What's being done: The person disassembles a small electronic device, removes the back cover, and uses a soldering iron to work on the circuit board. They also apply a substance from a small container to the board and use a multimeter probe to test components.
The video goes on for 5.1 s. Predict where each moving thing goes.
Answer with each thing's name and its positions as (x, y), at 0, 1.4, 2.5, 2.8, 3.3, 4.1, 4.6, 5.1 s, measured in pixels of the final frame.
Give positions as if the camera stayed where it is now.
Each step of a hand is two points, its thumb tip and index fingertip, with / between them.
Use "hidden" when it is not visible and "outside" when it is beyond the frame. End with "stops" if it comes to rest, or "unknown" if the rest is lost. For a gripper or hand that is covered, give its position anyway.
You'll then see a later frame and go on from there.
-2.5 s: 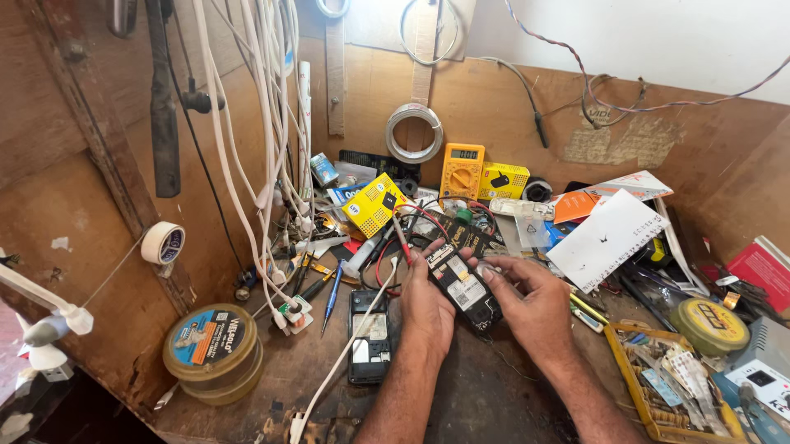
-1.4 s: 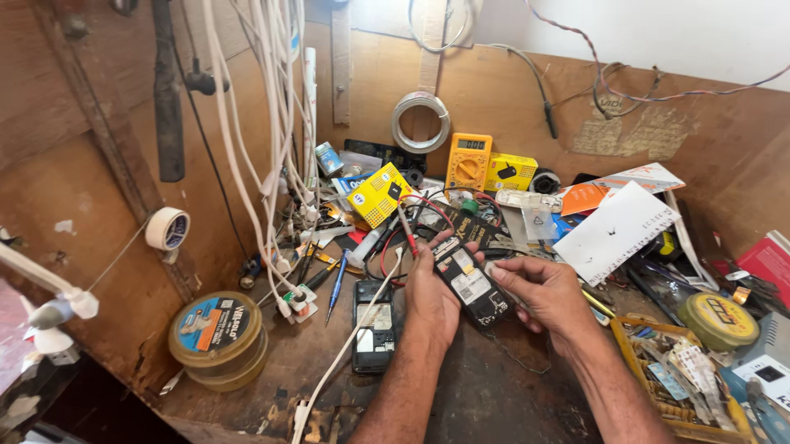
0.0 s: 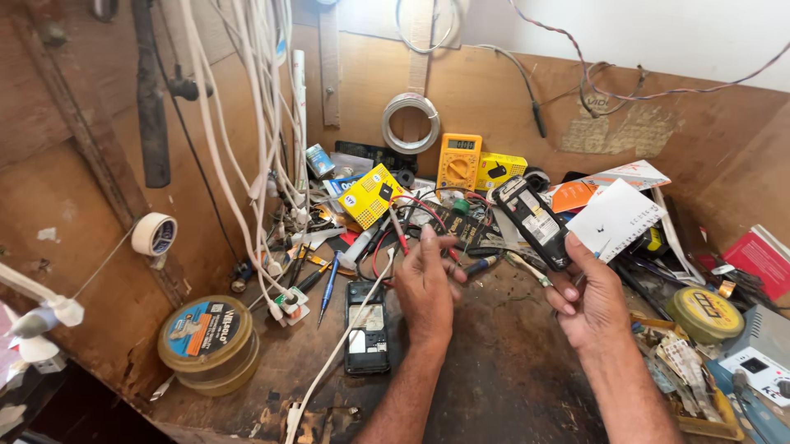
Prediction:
blue phone circuit board with screen: (533, 220) (486, 273) (483, 277) (483, 275) (450, 266) stops
black phone back frame: (535, 222) (491, 271) (488, 273) (488, 271) (451, 266) stops
black phone front casing: (532, 224) (491, 275) (488, 277) (488, 275) (449, 269) stops
left hand: (428, 233)/(455, 244) (493, 291)/(478, 248) (493, 294)/(475, 249) (497, 289)/(480, 244) (416, 231)/(452, 238) (430, 247)/(445, 235) (435, 246)/(447, 226) (429, 245)/(441, 227)
right hand: (574, 240)/(571, 245) (525, 259)/(530, 247) (518, 255)/(519, 242) (527, 253)/(521, 249) (524, 272)/(535, 268) (456, 324)/(463, 295) (459, 323)/(469, 296) (463, 321)/(481, 305)

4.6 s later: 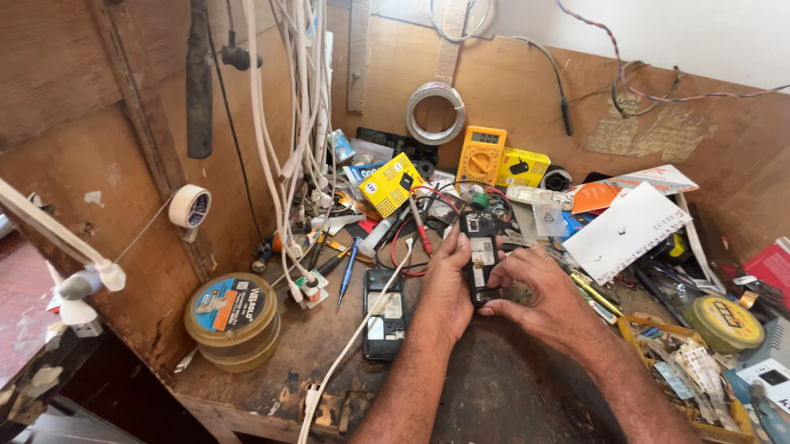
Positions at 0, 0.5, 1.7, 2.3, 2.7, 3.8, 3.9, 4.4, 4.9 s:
blue phone circuit board with screen: (481, 259) (478, 258) (477, 254) (469, 249) (469, 248) (474, 248) (473, 248) stops
black phone back frame: (481, 259) (479, 258) (499, 244) (536, 236) (543, 239) (558, 250) (562, 249) (579, 243) (575, 251)
left hand: (464, 236)/(476, 217) (457, 234)/(470, 218) (463, 239)/(459, 217) (447, 235)/(458, 217) (447, 234)/(455, 212) (464, 233)/(456, 215) (462, 233)/(455, 215) (457, 233)/(457, 214) (442, 233)/(454, 216)
right hand: (485, 314)/(497, 288) (490, 312)/(509, 297) (503, 240)/(498, 247) (559, 234)/(551, 239) (566, 240)/(561, 240) (579, 253)/(572, 254) (583, 254)/(577, 252) (600, 248)/(595, 246) (597, 253)/(591, 253)

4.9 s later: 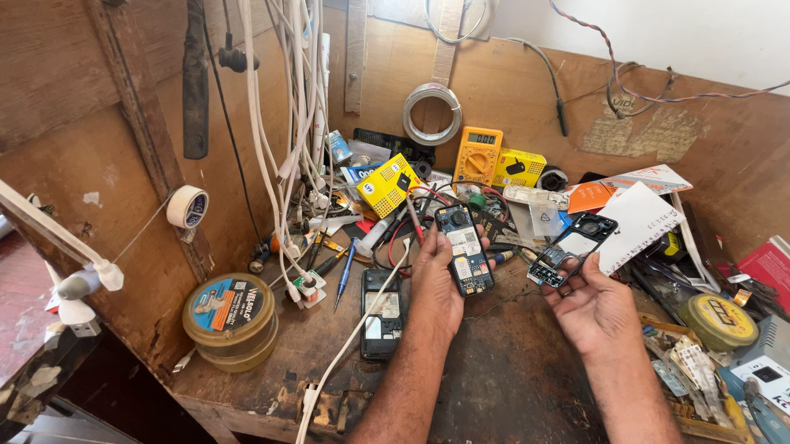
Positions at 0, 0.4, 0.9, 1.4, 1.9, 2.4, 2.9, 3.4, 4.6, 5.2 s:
blue phone circuit board with screen: (464, 249) (464, 249) (463, 248) (469, 248) (482, 248) (481, 250) stops
black phone back frame: (571, 250) (558, 250) (525, 240) (523, 259) (540, 267) stops
black phone front casing: (464, 252) (464, 252) (463, 250) (469, 250) (482, 251) (481, 252) (471, 249) (475, 253) (479, 254) (475, 249)
metal tweezers with blue label: hidden hidden hidden hidden (547, 282) (550, 283) (552, 281) (568, 297) (529, 273) (511, 260)
left hand: (439, 233)/(451, 216) (439, 233)/(452, 215) (441, 232)/(452, 217) (446, 231)/(455, 212) (465, 231)/(471, 206) (461, 233)/(467, 209) (450, 238)/(454, 216) (458, 238)/(459, 216) (462, 240)/(472, 225) (462, 237)/(468, 219)
right hand: (594, 252)/(587, 253) (580, 254)/(572, 254) (546, 238)/(540, 240) (545, 253)/(545, 259) (553, 261)/(556, 261) (560, 262)/(563, 261) (552, 256)/(553, 255) (581, 289)/(587, 287) (523, 273)/(527, 253) (509, 265)/(511, 251)

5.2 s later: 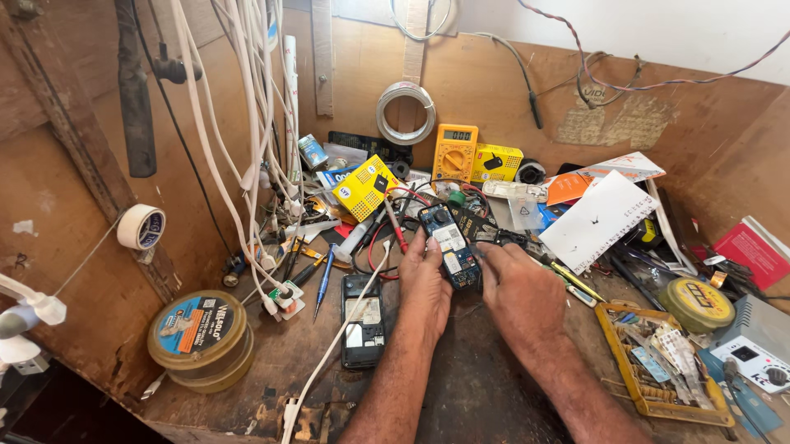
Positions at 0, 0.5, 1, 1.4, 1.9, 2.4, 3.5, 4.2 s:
blue phone circuit board with screen: (449, 245) (453, 245) (446, 247) (451, 250) (451, 249) (443, 247) (457, 245) (470, 240)
black phone front casing: (449, 248) (453, 248) (449, 250) (451, 253) (451, 252) (446, 252) (464, 247) (479, 246)
metal tweezers with blue label: (484, 257) (496, 269) (487, 274) (492, 256) (485, 261) (489, 273) (500, 254) (505, 267)
left hand: (435, 237)/(440, 218) (432, 238)/(444, 221) (459, 238)/(455, 227) (431, 229)/(440, 221) (429, 236)/(432, 214) (457, 237)/(449, 224) (479, 251)/(434, 220) (487, 254)/(451, 240)
right hand: (481, 262)/(483, 248) (492, 261)/(487, 250) (477, 263)/(472, 251) (484, 253)/(487, 235) (481, 262)/(484, 249) (480, 265)/(478, 256) (486, 267)/(502, 270) (493, 271)/(513, 281)

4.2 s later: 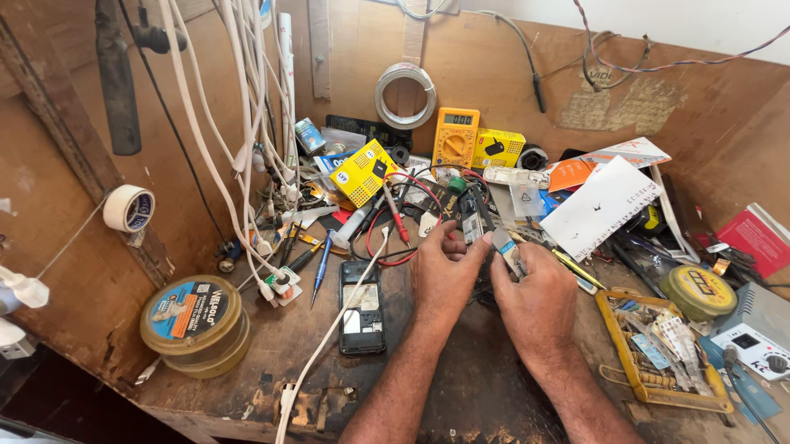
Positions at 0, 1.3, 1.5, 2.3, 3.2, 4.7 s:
blue phone circuit board with screen: (473, 226) (452, 220) (459, 223) (461, 221) (467, 219) (505, 222)
black phone front casing: (481, 232) (507, 269) (508, 269) (514, 269) (520, 201) (518, 193)
metal tweezers with blue label: (509, 253) (535, 268) (535, 265) (539, 259) (548, 196) (574, 233)
left hand: (490, 240)/(453, 225) (447, 217)/(460, 212) (442, 219)/(463, 212) (439, 220)/(465, 208) (447, 218)/(469, 208) (452, 230)/(458, 229)
right hand: (496, 257)/(517, 268) (501, 277)/(547, 289) (502, 276)/(530, 280) (505, 273)/(517, 279) (519, 208)/(535, 211) (537, 217)/(538, 218)

